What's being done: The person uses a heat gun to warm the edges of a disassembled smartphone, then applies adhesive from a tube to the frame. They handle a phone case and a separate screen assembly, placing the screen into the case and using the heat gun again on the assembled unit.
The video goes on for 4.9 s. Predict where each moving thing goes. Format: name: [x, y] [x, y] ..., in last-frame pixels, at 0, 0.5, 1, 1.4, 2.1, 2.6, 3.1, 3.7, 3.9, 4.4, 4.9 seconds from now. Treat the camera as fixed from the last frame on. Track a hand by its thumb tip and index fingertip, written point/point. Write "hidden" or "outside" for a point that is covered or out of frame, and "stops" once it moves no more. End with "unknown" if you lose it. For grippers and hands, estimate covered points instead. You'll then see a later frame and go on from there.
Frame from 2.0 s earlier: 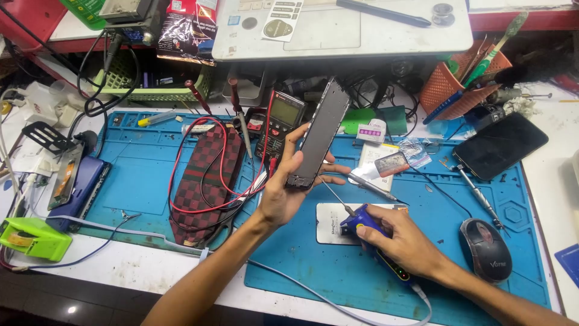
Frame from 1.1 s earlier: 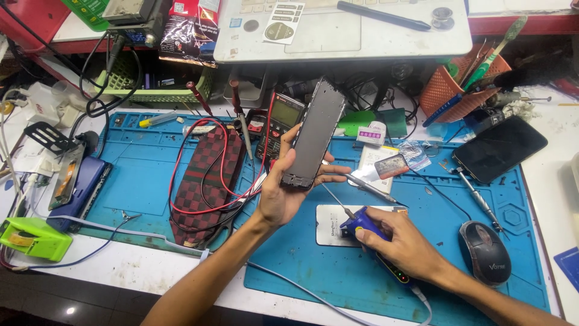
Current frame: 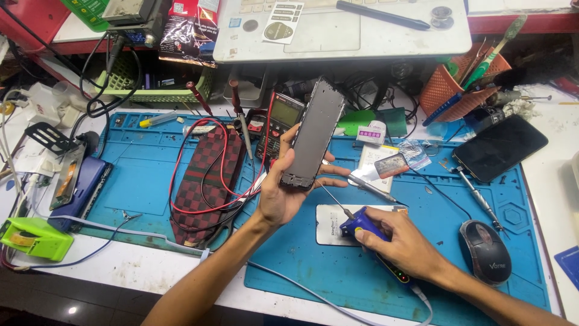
disassembled smartphone frame: [312, 134] [312, 134] [311, 132] [309, 132] [320, 137] [318, 136] [321, 136] [325, 138] [321, 136] [316, 137] [332, 151]
left hand: [293, 152]/[308, 126] [292, 151]/[307, 126] [291, 151]/[306, 125] [288, 149]/[303, 123] [298, 153]/[314, 128] [296, 152]/[314, 128] [301, 157]/[315, 127] [305, 160]/[320, 132] [301, 156]/[317, 129] [285, 139]/[326, 134] [303, 147]/[335, 140]

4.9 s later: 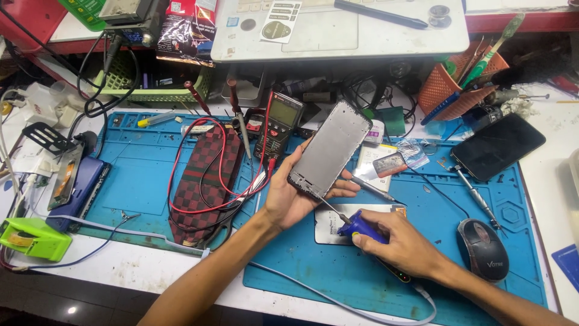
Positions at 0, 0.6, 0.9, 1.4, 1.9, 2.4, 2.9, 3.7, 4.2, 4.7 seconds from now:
disassembled smartphone frame: [330, 150] [338, 159] [335, 155] [325, 147] [324, 145] [325, 146] [327, 148] [321, 141] [317, 135] [314, 137]
left hand: [301, 147]/[333, 140] [311, 153]/[337, 147] [308, 150]/[335, 146] [295, 143]/[338, 148] [295, 142]/[334, 141] [295, 143]/[340, 149] [298, 146]/[329, 138] [292, 142]/[326, 133] [287, 140]/[319, 128] [299, 153]/[306, 118]
right hand: [350, 235]/[362, 244] [351, 235]/[360, 243] [352, 235]/[355, 238] [351, 235]/[357, 241] [351, 236]/[354, 240] [350, 237]/[356, 242] [354, 233]/[358, 242] [351, 236]/[354, 240] [353, 234]/[353, 238] [356, 229]/[353, 234]

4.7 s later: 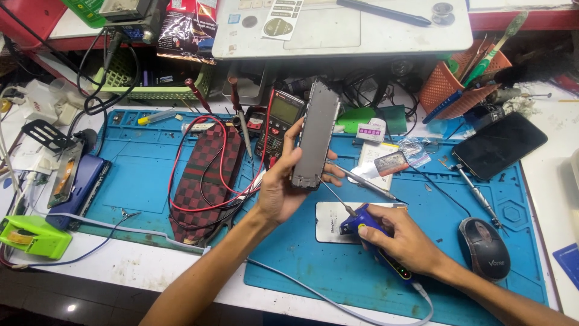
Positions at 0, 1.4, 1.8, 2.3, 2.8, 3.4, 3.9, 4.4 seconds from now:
disassembled smartphone frame: [316, 135] [314, 131] [314, 131] [334, 161] [318, 168] [307, 158] [316, 163] [319, 166]
left hand: [301, 151]/[308, 116] [311, 156]/[298, 135] [309, 152]/[299, 130] [323, 169]/[328, 146] [323, 162]/[347, 159] [296, 147]/[342, 145] [309, 159]/[350, 149] [317, 167]/[350, 150]
right hand: [357, 227]/[354, 233] [365, 214]/[355, 218] [363, 216]/[356, 220] [362, 218]/[355, 219] [361, 219]/[356, 223] [364, 217]/[357, 221] [369, 211]/[358, 216] [370, 210]/[357, 213]

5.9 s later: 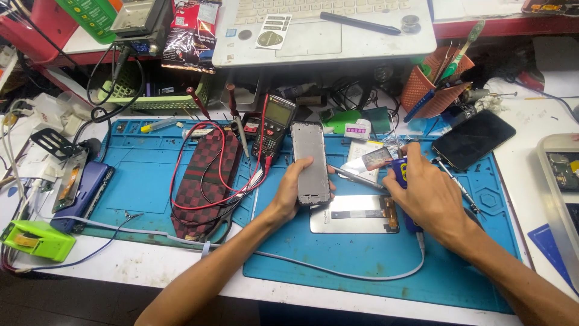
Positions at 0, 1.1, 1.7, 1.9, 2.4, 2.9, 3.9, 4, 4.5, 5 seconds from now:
disassembled smartphone frame: [310, 164] [322, 167] [329, 174] [329, 175] [330, 179] [331, 181] [332, 187] stops
blue corded handheld tool: [407, 192] [417, 185] stops
white and purple adhesive tube: [357, 129] [357, 129] [357, 129] [357, 129] [357, 129] [357, 129] [364, 148] [365, 152] [358, 162] [363, 165]
left hand: [311, 153]/[333, 167] [327, 167]/[324, 159] [324, 172]/[318, 149] [323, 171]/[314, 145] [323, 171]/[316, 141] [325, 169]/[322, 142] [367, 166]/[362, 140] [368, 167]/[364, 144] [360, 166]/[363, 151] [367, 178]/[369, 157]
right hand: [392, 173]/[404, 152] [348, 226]/[349, 216] [365, 190]/[369, 189] [367, 186]/[369, 185] [368, 185]/[367, 183] [384, 140]/[383, 125] [384, 158]/[379, 158] [381, 162]/[376, 162] [376, 175]/[366, 160] [374, 176]/[368, 172]

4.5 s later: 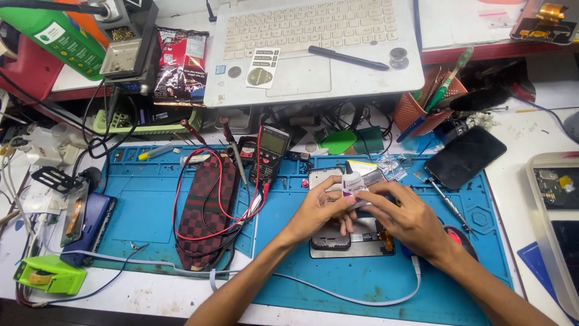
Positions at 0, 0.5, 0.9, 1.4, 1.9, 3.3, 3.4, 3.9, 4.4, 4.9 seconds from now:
disassembled smartphone frame: [329, 209] [329, 209] [329, 209] [329, 209] [329, 209] [329, 209] [329, 209] [329, 209] [329, 205] [366, 188]
white and purple adhesive tube: [353, 187] [357, 190] [355, 188] [355, 195] [360, 192] [385, 187] [381, 193] [389, 180] [421, 152] [393, 178]
left hand: [354, 201]/[357, 183] [361, 214]/[362, 190] [354, 204]/[360, 188] [350, 204]/[358, 191] [354, 202]/[356, 185] [330, 178]/[332, 203] [344, 190]/[344, 208] [348, 191]/[347, 198] [351, 220]/[328, 179] [358, 216]/[363, 186]
right hand: [370, 208]/[360, 194] [368, 209]/[362, 204] [366, 208]/[360, 198] [366, 215]/[355, 196] [370, 208]/[366, 197] [387, 201]/[382, 180] [382, 209]/[368, 190] [395, 193]/[381, 177] [419, 164]/[414, 148] [395, 186]/[383, 172]

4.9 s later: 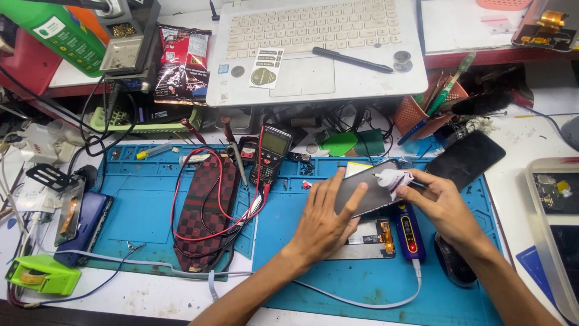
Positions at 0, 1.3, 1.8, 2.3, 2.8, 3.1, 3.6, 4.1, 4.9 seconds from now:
disassembled smartphone frame: [366, 190] [354, 198] [360, 202] [361, 202] stops
white and purple adhesive tube: [394, 180] [369, 198] [350, 201] [350, 206] [345, 208] stops
left hand: [358, 218]/[364, 188] [326, 183]/[353, 185] [328, 187]/[353, 186] [329, 188]/[354, 186] stops
right hand: [397, 188]/[384, 174] [370, 210]/[366, 186] [345, 213]/[346, 190] [344, 218]/[348, 198] [342, 218]/[344, 198] [342, 220]/[344, 199] [341, 220]/[342, 199] stops

